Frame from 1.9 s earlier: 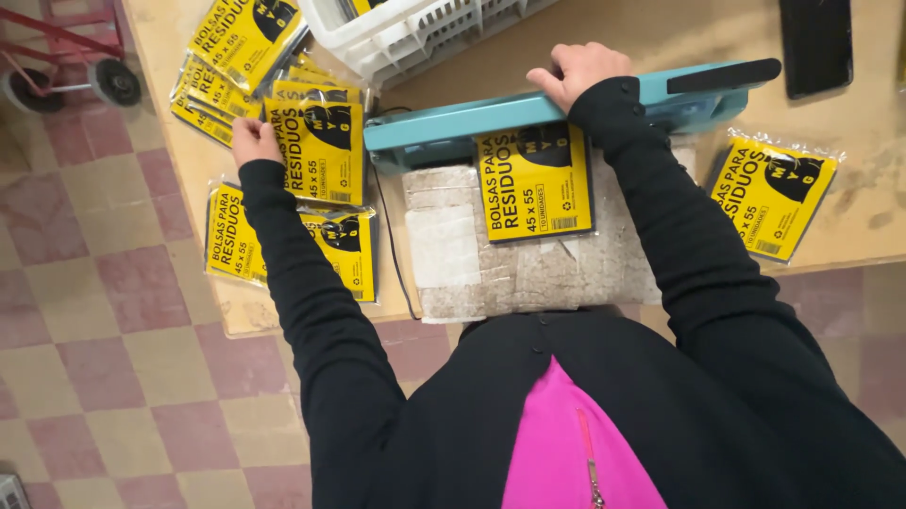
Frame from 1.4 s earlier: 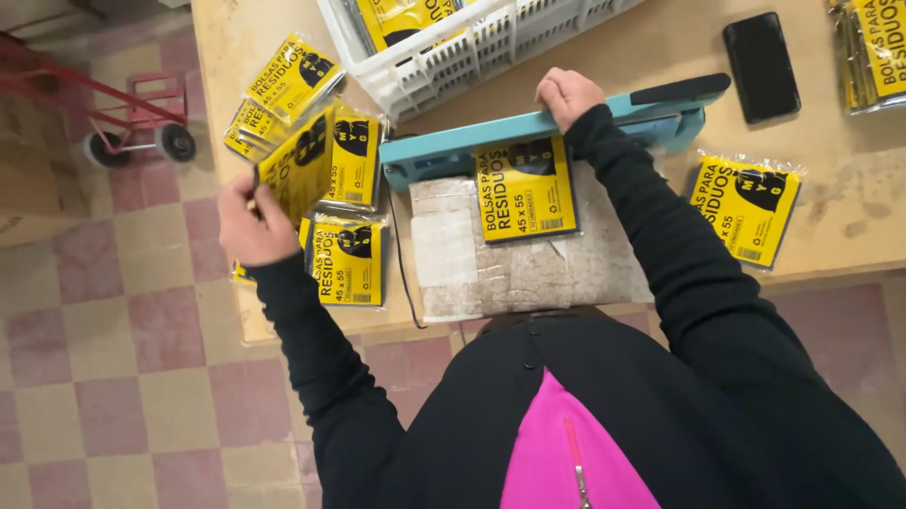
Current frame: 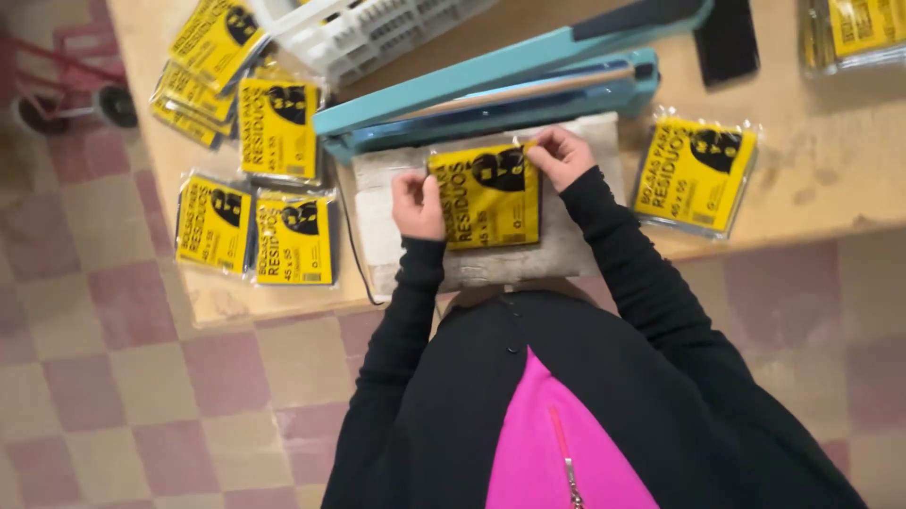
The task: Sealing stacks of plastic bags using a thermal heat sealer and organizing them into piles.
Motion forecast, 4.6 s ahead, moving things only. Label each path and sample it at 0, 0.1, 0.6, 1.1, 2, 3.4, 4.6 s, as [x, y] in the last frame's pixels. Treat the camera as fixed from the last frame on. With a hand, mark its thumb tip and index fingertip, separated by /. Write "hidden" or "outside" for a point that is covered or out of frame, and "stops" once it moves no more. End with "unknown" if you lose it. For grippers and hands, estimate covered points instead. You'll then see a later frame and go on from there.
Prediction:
yellow pack of trash bags: [486, 194] [486, 187] [487, 159] [486, 155] [485, 161] [575, 147] [693, 152]
yellow pack of trash bags: [278, 129] [278, 129] [278, 129] [278, 129] [296, 132] [399, 227] [482, 151]
left hand: [429, 179]/[424, 181] [426, 162]/[418, 166] [434, 133]/[426, 131] [431, 132]/[423, 134] [258, 114]/[250, 118] [336, 238]/[329, 235] [432, 132]/[424, 131]
right hand: [533, 153]/[534, 148] [528, 134]/[532, 131] [493, 96]/[514, 100] [477, 76]/[507, 60] [478, 85]/[506, 73] [615, 135]/[635, 106] [522, 87]/[538, 96]

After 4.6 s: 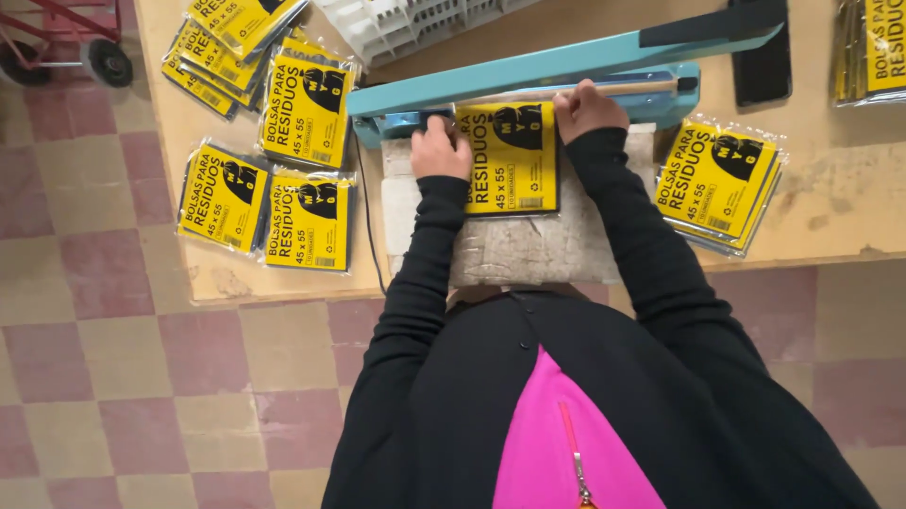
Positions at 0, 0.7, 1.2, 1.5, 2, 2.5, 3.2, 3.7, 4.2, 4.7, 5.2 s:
teal heat sealer: [538, 85] [532, 98] [536, 100] [538, 102] [542, 97] [537, 91] [537, 91] [537, 91] [537, 91] [538, 95] [526, 107]
yellow pack of trash bags: [507, 157] [505, 163] [506, 164] [506, 164] [506, 164] [504, 154] [699, 180] [719, 181] stops
yellow pack of trash bags: [306, 109] [306, 109] [317, 115] [317, 117] [310, 115] [271, 162] [492, 218] [520, 219] [506, 171] [511, 164] [505, 168]
left hand: [458, 132]/[450, 131] [449, 131]/[440, 134] [281, 95]/[260, 92] [280, 89]/[268, 92] [261, 85]/[253, 87] [221, 166]/[219, 163] [426, 229]/[420, 220] [467, 188]/[468, 184] [452, 134]/[440, 137] [455, 128]/[446, 131] [434, 127]/[424, 145]
right hand: [557, 97]/[571, 108] [502, 73]/[537, 66] [498, 82]/[535, 68] [500, 83]/[537, 71] [496, 79]/[532, 69] [538, 143]/[555, 125] [726, 175]/[764, 154] [557, 165]/[559, 166] [558, 109]/[573, 106] [509, 69]/[519, 56] [505, 86]/[527, 75]

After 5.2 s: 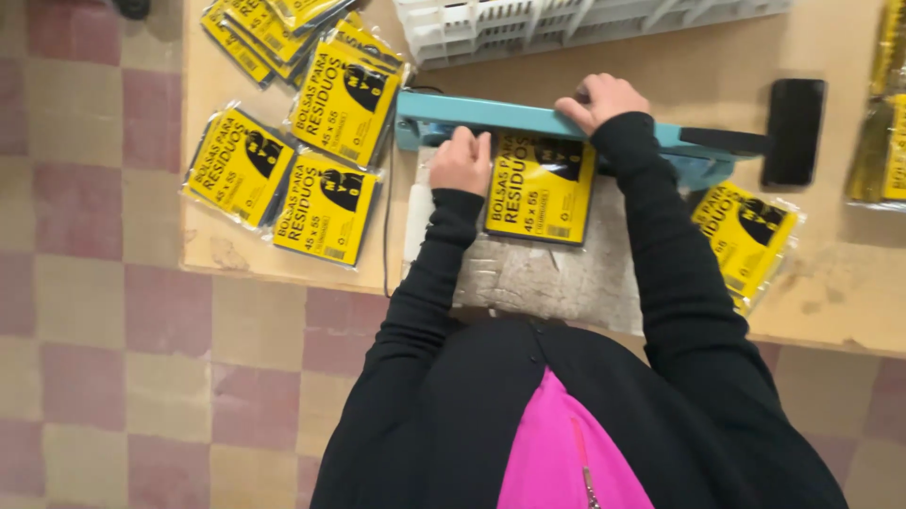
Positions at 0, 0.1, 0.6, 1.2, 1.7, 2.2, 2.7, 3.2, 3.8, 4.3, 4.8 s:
teal heat sealer: [573, 130] [579, 135] [594, 133] [600, 130] [599, 125] [599, 125] [599, 125] [599, 125] [596, 106] [563, 124] [574, 128]
yellow pack of trash bags: [541, 187] [548, 190] [548, 190] [548, 190] [542, 182] [701, 214] [747, 240] stops
yellow pack of trash bags: [344, 103] [344, 103] [354, 116] [361, 89] [352, 209] [524, 257] [536, 237] [544, 181] [547, 176] [538, 181] [538, 181]
left hand: [480, 134]/[466, 151] [428, 114]/[417, 133] [315, 78]/[309, 79] [314, 68]/[307, 69] [298, 203]/[268, 181] [452, 244]/[455, 241] [487, 203]/[488, 199] [501, 135]/[489, 133] [501, 132]/[487, 134] [436, 113]/[424, 132] [320, 73]/[305, 72]
right hand: [558, 106]/[581, 98] [560, 108]/[582, 101] [566, 106]/[592, 100] [570, 96]/[593, 95] [574, 166]/[599, 158] [736, 215]/[757, 204] [597, 217]/[594, 195] [599, 129]/[609, 135] [584, 68]/[608, 64] [558, 105]/[590, 90] [560, 110]/[590, 98]

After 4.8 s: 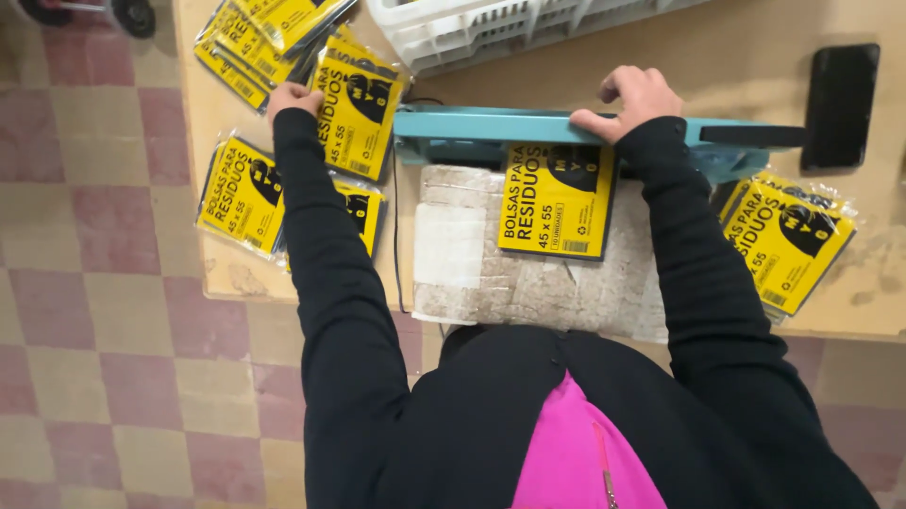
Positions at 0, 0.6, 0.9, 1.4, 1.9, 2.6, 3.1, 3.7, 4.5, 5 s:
teal heat sealer: [592, 134] [591, 127] [612, 130] [612, 130] [612, 130] [612, 130] [618, 116] [586, 125] [602, 119] [619, 124]
yellow pack of trash bags: [556, 199] [556, 199] [556, 199] [559, 176] [771, 235] [793, 232] stops
yellow pack of trash bags: [353, 116] [316, 99] [303, 213] [436, 251] [553, 268] [557, 190] [565, 177] [564, 188] stops
yellow pack of trash bags: hidden [356, 110] [356, 110] [356, 110] [356, 110] [356, 110] [356, 110] [356, 110] [349, 106] [319, 89]
left hand: [318, 93]/[302, 93] [283, 97]/[265, 86] [251, 215]/[231, 208] [374, 264]/[355, 259] [502, 248]/[497, 240] [506, 154]/[498, 154] [511, 144]/[502, 144] [424, 123]/[421, 142] [320, 80]/[308, 84] [289, 102]/[274, 94]
right hand: [575, 116]/[607, 98] [569, 107]/[601, 96] [609, 126]/[616, 116] [606, 157]/[622, 143] [771, 233]/[828, 220] [617, 127]/[625, 131] [579, 74]/[607, 73] [561, 97]/[603, 86] [555, 105]/[600, 89] [603, 109]/[613, 104]

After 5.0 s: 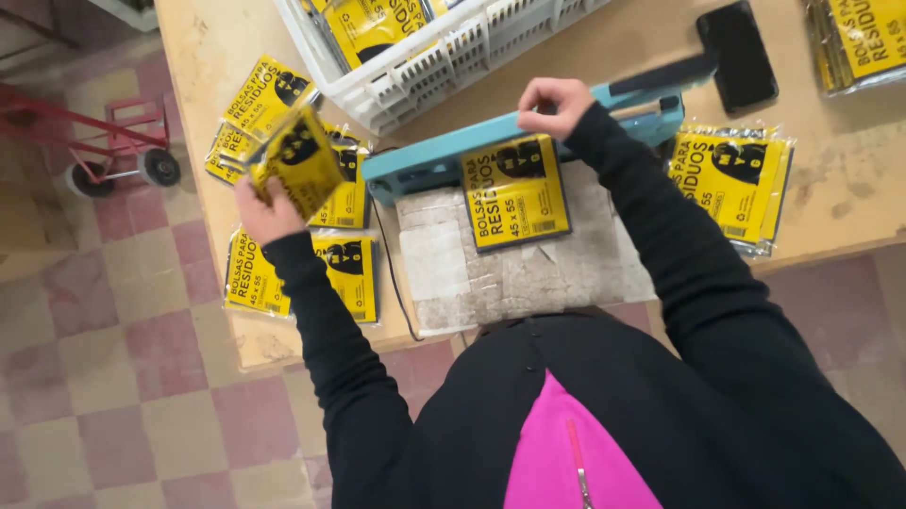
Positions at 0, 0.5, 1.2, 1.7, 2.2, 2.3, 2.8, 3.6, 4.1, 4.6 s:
teal heat sealer: [531, 136] [531, 136] [531, 136] [531, 136] [531, 136] [531, 136] [517, 132] [524, 125] [527, 123] [530, 117]
yellow pack of trash bags: [515, 191] [517, 195] [720, 186] stops
yellow pack of trash bags: [296, 163] [371, 245] [522, 249] [509, 203] [511, 190] [511, 189] [510, 191] [713, 159] stops
yellow pack of trash bags: [340, 188] [340, 188] [340, 188] [340, 188] [340, 188] [340, 188] [340, 188] [337, 173] [331, 166] [277, 238]
left hand: [275, 176]/[262, 174] [324, 278]/[304, 274] [479, 239]/[473, 232] [456, 176]/[451, 180] [459, 163]/[451, 165] [459, 161]/[450, 167] [455, 164]/[447, 175] [330, 176]/[292, 171] [316, 159]/[301, 156] [248, 252]/[227, 248]
right hand: [518, 122]/[528, 118] [558, 166]/[580, 148] [563, 233]/[559, 206] [541, 138]/[551, 143] [522, 135]/[539, 138] [501, 122]/[518, 122] [502, 100]/[529, 95] [505, 104]/[535, 100] [505, 97]/[531, 97] [535, 111]/[540, 105]

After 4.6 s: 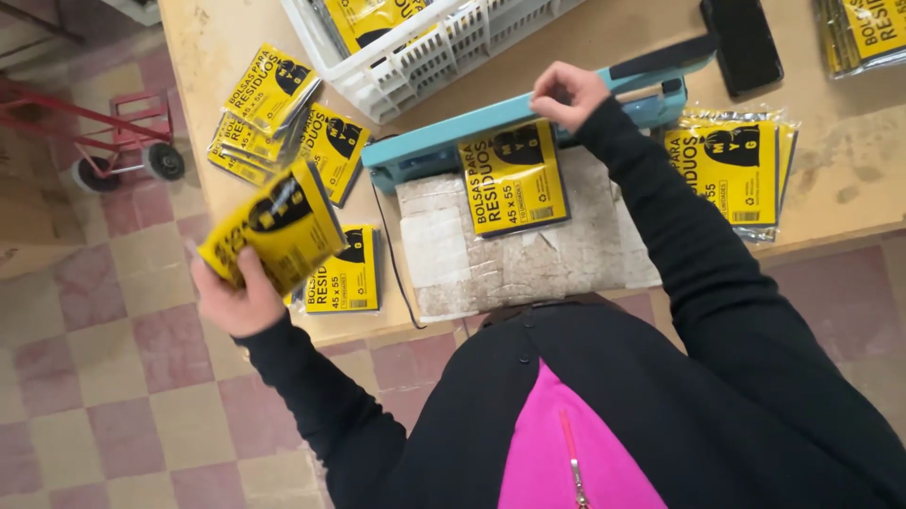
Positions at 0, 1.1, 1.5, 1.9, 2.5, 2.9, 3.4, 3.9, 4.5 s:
teal heat sealer: [531, 120] [531, 120] [531, 120] [531, 120] [526, 120] [529, 126] [538, 114] [537, 128] [549, 132]
yellow pack of trash bags: [275, 232] [528, 230] [515, 197] [515, 179] [514, 181] [513, 183] [515, 177] [513, 177] [524, 174]
left hand: [247, 246]/[225, 242] [484, 228]/[481, 212] [467, 170]/[462, 177] [467, 153]/[457, 158] [462, 158]/[455, 166] [463, 160]/[459, 170] [467, 161]/[460, 162] [476, 170]/[469, 182] [490, 178]/[477, 192]
right hand: [534, 105]/[539, 99] [589, 209]/[583, 177] [553, 135]/[563, 139] [546, 121]/[563, 127] [503, 96]/[531, 90] [510, 98]/[536, 95] [511, 87]/[539, 81] [515, 93]/[539, 94] [518, 100]/[543, 102]

